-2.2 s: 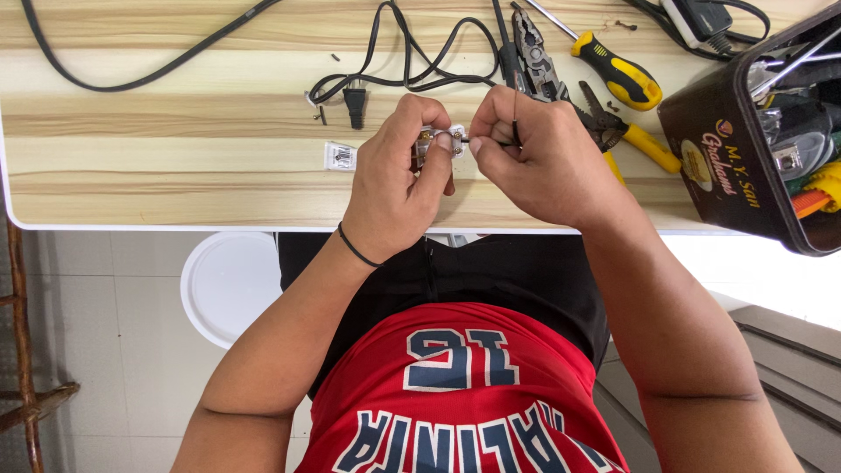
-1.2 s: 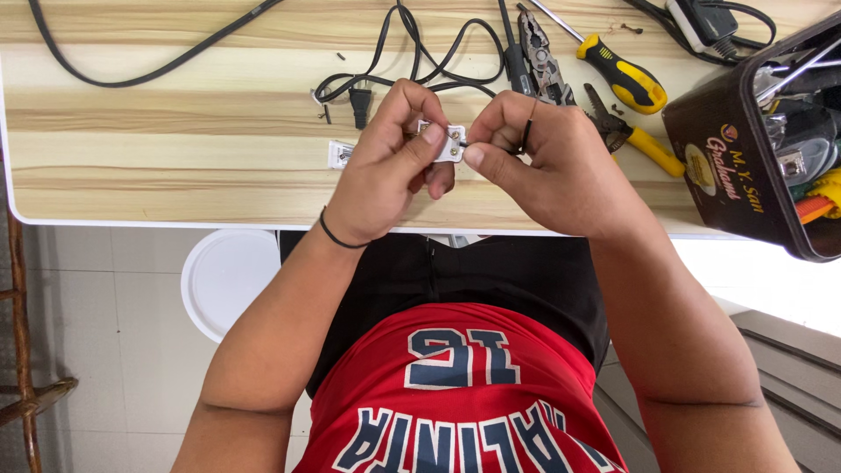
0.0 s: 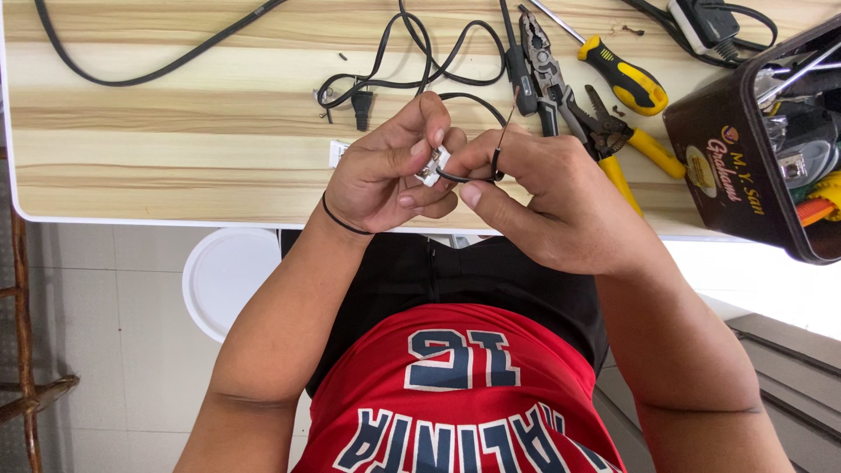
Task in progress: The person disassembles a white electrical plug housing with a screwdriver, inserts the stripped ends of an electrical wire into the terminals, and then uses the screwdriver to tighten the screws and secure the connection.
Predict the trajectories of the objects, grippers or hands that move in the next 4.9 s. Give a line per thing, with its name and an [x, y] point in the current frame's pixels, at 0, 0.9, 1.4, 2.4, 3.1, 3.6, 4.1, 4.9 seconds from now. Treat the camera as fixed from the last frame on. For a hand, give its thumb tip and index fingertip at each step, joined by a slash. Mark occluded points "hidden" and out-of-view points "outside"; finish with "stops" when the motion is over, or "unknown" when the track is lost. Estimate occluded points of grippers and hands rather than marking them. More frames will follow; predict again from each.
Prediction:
white plug housing with brass prongs: [432, 164] [457, 147] [457, 147] [448, 148] [411, 120] [404, 127] [410, 135] [406, 122]
yellow and black screwdriver: [603, 60] [603, 60] [603, 60] [603, 60] [603, 60] [603, 60] [604, 54] [623, 95]
left hand: [419, 140]/[427, 143] [453, 143]/[454, 151] [448, 144]/[449, 153] [434, 152]/[436, 129] [418, 130]/[414, 98] [425, 125]/[410, 106] [427, 139]/[416, 118] [426, 127]/[412, 104]
right hand: [469, 189]/[456, 167] [489, 148]/[490, 159] [487, 147]/[491, 158] [485, 146]/[476, 155] [503, 109]/[510, 112] [458, 142]/[454, 72] [612, 57]/[596, 26] [642, 106]/[654, 88]

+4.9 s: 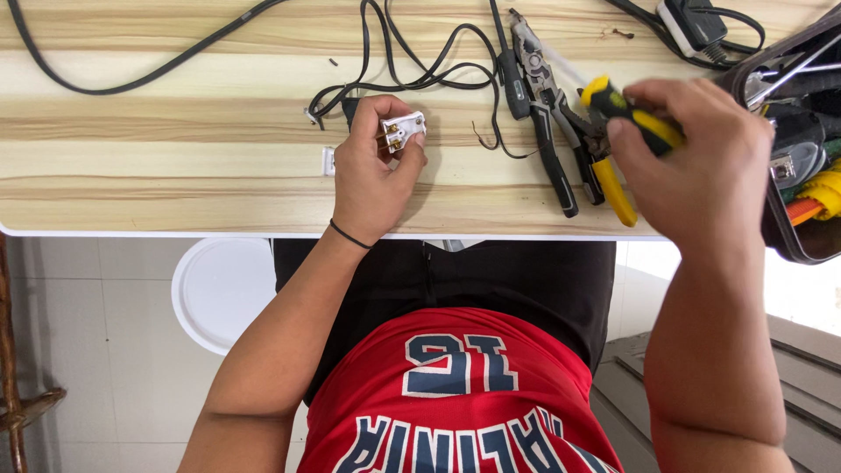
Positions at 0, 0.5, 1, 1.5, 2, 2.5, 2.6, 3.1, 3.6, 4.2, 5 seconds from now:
white plug housing with brass prongs: [402, 130] [397, 117] [392, 117] [383, 116] [388, 117] [403, 132] [405, 134] [405, 131] [409, 135] [402, 130] [399, 128]
yellow and black screwdriver: [612, 104] [566, 175] [563, 169] [547, 169] [542, 184] [547, 194] [546, 194] [552, 190] [559, 182] [552, 179] [549, 179]
left hand: [421, 135]/[408, 112] [419, 118]/[402, 90] [410, 117]/[394, 88] [405, 114]/[382, 101] [402, 117]/[390, 102] [416, 137]/[414, 108] [417, 139]/[416, 111] [415, 137]/[413, 108] [418, 140]/[415, 115] [411, 137]/[407, 110] [407, 135]/[403, 106]
right hand: [631, 114]/[642, 97] [581, 191]/[588, 158] [579, 183]/[582, 152] [564, 182]/[561, 156] [569, 190]/[550, 205] [565, 201]/[556, 203] [564, 203]/[557, 205] [558, 212]/[561, 173] [564, 196]/[594, 168] [553, 202]/[575, 163] [560, 205]/[572, 169]

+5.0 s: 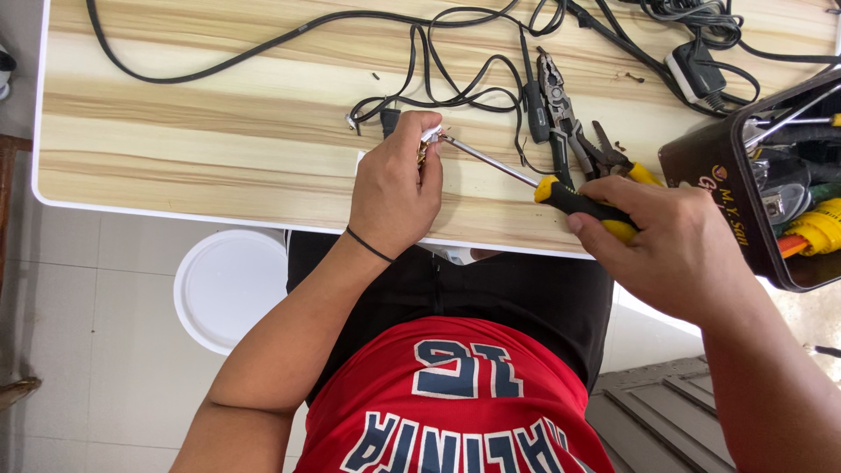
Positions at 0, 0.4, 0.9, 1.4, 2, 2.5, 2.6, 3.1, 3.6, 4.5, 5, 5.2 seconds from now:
white plug housing with brass prongs: [428, 141] [427, 137] [425, 132] [424, 128] [418, 140] [419, 136] [417, 135] [408, 129] [405, 123] [407, 126] [403, 127] [415, 128]
yellow and black screwdriver: [566, 198] [568, 192] [566, 194] [564, 192] [537, 215] [538, 212] [534, 211] [533, 202] [531, 200] [533, 200] [539, 199] [551, 196]
left hand: [435, 147]/[435, 121] [436, 141]/[435, 118] [414, 110]/[436, 116] [434, 119]/[439, 115] [439, 132]/[432, 124] [438, 126]/[431, 116] [436, 125]/[429, 117] [426, 117]/[419, 112] [429, 112]/[422, 104] [427, 116]/[418, 110] [419, 106]/[424, 111] [402, 101]/[426, 111]
right hand: [575, 223]/[588, 192] [571, 217]/[591, 186] [570, 219]/[592, 180] [569, 217]/[590, 179] [541, 232]/[549, 203] [546, 219]/[556, 198] [544, 218]/[549, 219] [540, 218]/[557, 198] [538, 224]/[556, 190] [547, 221]/[554, 192] [539, 223]/[560, 188] [552, 218]/[572, 183]

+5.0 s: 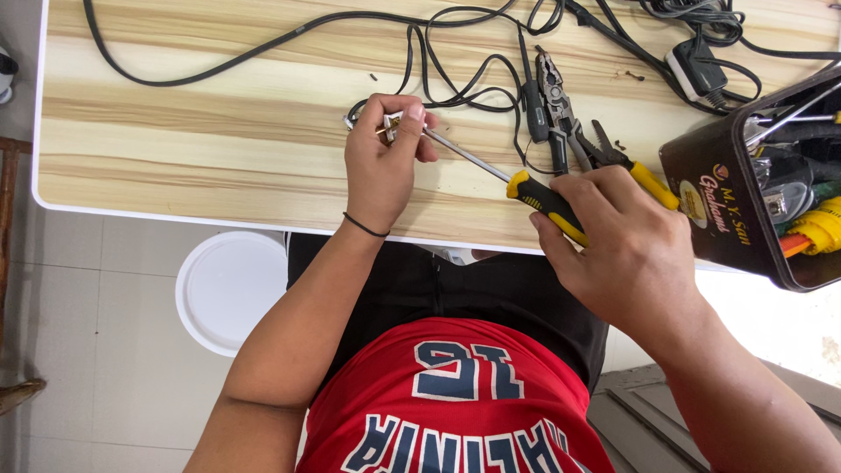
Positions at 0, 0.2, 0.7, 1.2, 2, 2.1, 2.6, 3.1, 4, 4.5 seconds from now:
white plug housing with brass prongs: [401, 125] [413, 126] [412, 118] [399, 120] [433, 134] [440, 137] [459, 138] [458, 139] [441, 140] [444, 140]
yellow and black screwdriver: [537, 196] [549, 193] [548, 195] [603, 160] [602, 98] stops
left hand: [416, 103]/[421, 108] [399, 98]/[423, 108] [418, 107]/[428, 105] [404, 128]/[413, 102] [433, 146]/[450, 115] [438, 150]/[456, 113] [458, 158]/[466, 109] [463, 160]/[467, 103] [453, 138]/[461, 117] [457, 141]/[465, 116]
right hand: [538, 220]/[559, 185] [551, 215]/[571, 179] [550, 219]/[570, 184] [597, 177]/[623, 162] [605, 119]/[622, 102] [601, 121]/[616, 104] [494, 142]/[512, 129] [473, 139]/[485, 131] [494, 152]/[500, 145] [531, 156]/[535, 148]

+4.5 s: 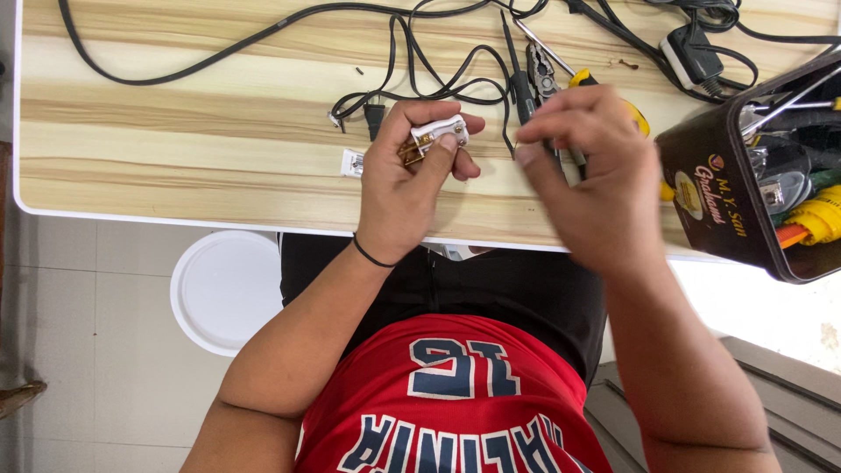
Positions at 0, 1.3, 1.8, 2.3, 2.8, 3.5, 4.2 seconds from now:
white plug housing with brass prongs: [438, 135] [450, 146] [439, 145] [413, 147] [453, 149] [441, 144] [443, 148]
left hand: [451, 136]/[458, 110] [461, 155]/[465, 129] [453, 149]/[454, 128] [426, 150]/[427, 133] [465, 149]/[465, 135] [450, 148]/[453, 129] [457, 154]/[462, 135]
right hand: [526, 150]/[530, 141] [469, 149]/[482, 150] [553, 126]/[547, 117] [585, 171]/[582, 159] [500, 153]/[498, 140] [514, 145]/[514, 144] [511, 144]/[516, 141]

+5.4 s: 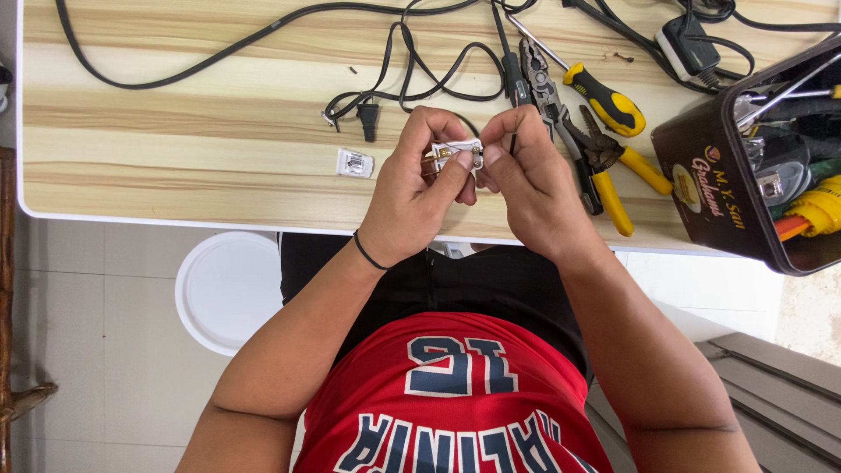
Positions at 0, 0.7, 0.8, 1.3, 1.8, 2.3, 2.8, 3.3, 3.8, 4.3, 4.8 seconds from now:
white plug housing with brass prongs: [456, 156] [467, 167] [469, 171] [467, 172] [473, 161] [464, 173] [476, 184] [475, 172] [470, 173] [491, 196] [474, 165]
left hand: [469, 154]/[464, 142] [464, 155]/[454, 159] [462, 156]/[455, 160] [452, 142]/[446, 147] [436, 126]/[429, 141] [456, 154]/[448, 158] [453, 171]/[457, 162] [458, 154]/[440, 189] [449, 153]/[437, 176] [460, 179]/[463, 169] [428, 127]/[425, 187]
right hand: [488, 149]/[483, 142] [469, 176]/[470, 153] [473, 172]/[476, 151] [482, 168]/[488, 149] [484, 158]/[493, 138] [479, 169]/[484, 152] [485, 173]/[485, 172] [479, 165]/[492, 150] [472, 171]/[485, 153] [491, 178]/[480, 190] [477, 161]/[493, 142]

